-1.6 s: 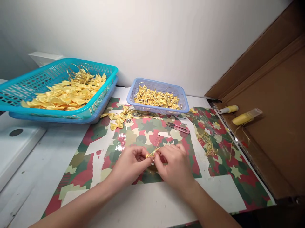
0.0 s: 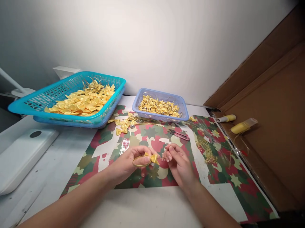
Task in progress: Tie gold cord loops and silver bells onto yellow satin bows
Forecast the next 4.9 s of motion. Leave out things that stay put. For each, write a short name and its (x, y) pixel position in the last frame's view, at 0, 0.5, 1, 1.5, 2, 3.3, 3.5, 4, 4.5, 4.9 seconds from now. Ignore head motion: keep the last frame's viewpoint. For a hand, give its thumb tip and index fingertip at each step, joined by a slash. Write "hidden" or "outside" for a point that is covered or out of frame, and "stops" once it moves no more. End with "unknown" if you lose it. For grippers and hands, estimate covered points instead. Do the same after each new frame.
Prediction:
yellow satin bow with gold cord and silver bell: (152, 158) (158, 176) (153, 149) (153, 152) (154, 153) (153, 155) stops
left hand: (154, 157)/(150, 163) (161, 173)/(157, 177) (154, 149)/(150, 154) (154, 151)/(152, 157) (155, 152)/(151, 159) (157, 154)/(151, 160) (156, 156)/(152, 161) (155, 158)/(152, 161) (155, 158)/(152, 163) (153, 156)/(146, 162)
right hand: (170, 147)/(167, 151) (165, 145)/(160, 147) (161, 158)/(158, 161) (163, 157)/(159, 161) (163, 157)/(159, 161) (160, 159)/(158, 162) (160, 158)/(158, 162) (162, 159)/(159, 164) stops

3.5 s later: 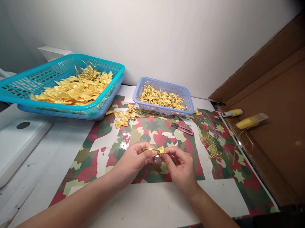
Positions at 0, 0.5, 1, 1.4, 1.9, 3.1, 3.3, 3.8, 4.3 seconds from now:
left hand: (160, 152)/(156, 157) (159, 153)/(156, 157) (159, 153)/(156, 159) (156, 151)/(148, 158) (159, 151)/(152, 156) (159, 151)/(151, 155) (158, 150)/(151, 155) (158, 151)/(151, 152) (156, 155)/(152, 156)
right hand: (163, 154)/(162, 158) (166, 155)/(162, 160) (167, 154)/(162, 160) (167, 154)/(161, 160) (160, 154)/(159, 159) (157, 153)/(154, 156) (159, 152)/(156, 158) (164, 158)/(167, 168) (164, 160)/(168, 169)

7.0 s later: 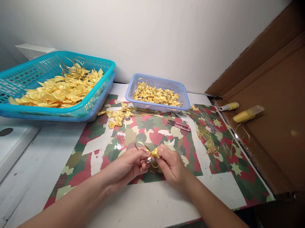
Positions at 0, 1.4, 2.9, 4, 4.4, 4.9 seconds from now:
yellow satin bow with gold cord and silver bell: (153, 154) (151, 153) (147, 149) (149, 149) (149, 147) (150, 145)
left hand: (153, 154)/(145, 159) (153, 153)/(145, 158) (150, 149)/(145, 154) (153, 148)/(148, 154) (152, 145)/(147, 151) (153, 144)/(146, 148)
right hand: (159, 158)/(163, 166) (156, 155)/(156, 163) (154, 156)/(152, 153) (159, 148)/(154, 153) (182, 150)/(179, 154) (163, 158)/(161, 164)

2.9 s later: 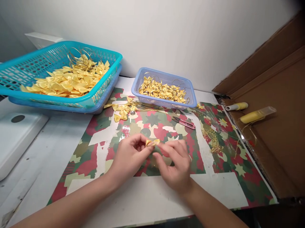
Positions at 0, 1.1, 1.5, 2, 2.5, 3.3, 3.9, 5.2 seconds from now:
yellow satin bow with gold cord and silver bell: (152, 143) (154, 144) (155, 142) (155, 140) (158, 145) stops
left hand: (154, 144)/(149, 148) (157, 143)/(152, 149) (157, 140)/(151, 146) (158, 139)/(150, 143) (159, 147)/(157, 145) (158, 146)/(154, 147) (156, 146)/(154, 148) (160, 147)/(156, 144)
right hand: (159, 151)/(157, 147) (163, 143)/(159, 148) (188, 147)/(185, 150) (168, 153)/(166, 159) (165, 150)/(160, 153) (166, 154)/(162, 159) stops

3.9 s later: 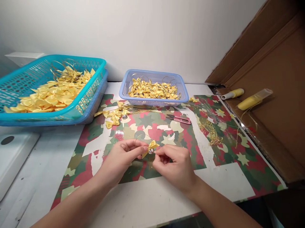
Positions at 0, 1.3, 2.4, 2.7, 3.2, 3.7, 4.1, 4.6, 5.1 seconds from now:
right hand: (162, 156)/(159, 163) (160, 155)/(158, 162) (157, 155)/(154, 159) (154, 154)/(154, 157) (152, 153)/(155, 157) (147, 156)/(149, 158) stops

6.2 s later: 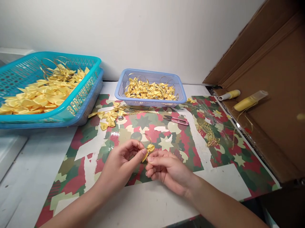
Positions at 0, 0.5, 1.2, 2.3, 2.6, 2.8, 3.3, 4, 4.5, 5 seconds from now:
left hand: (148, 149)/(145, 153) (147, 147)/(144, 152) (146, 145)/(143, 153) (146, 146)/(145, 154) (146, 146)/(144, 153) (146, 146)/(144, 152) (145, 148)/(143, 156) (142, 156)/(141, 156) (147, 158)/(144, 156) (149, 154)/(146, 155)

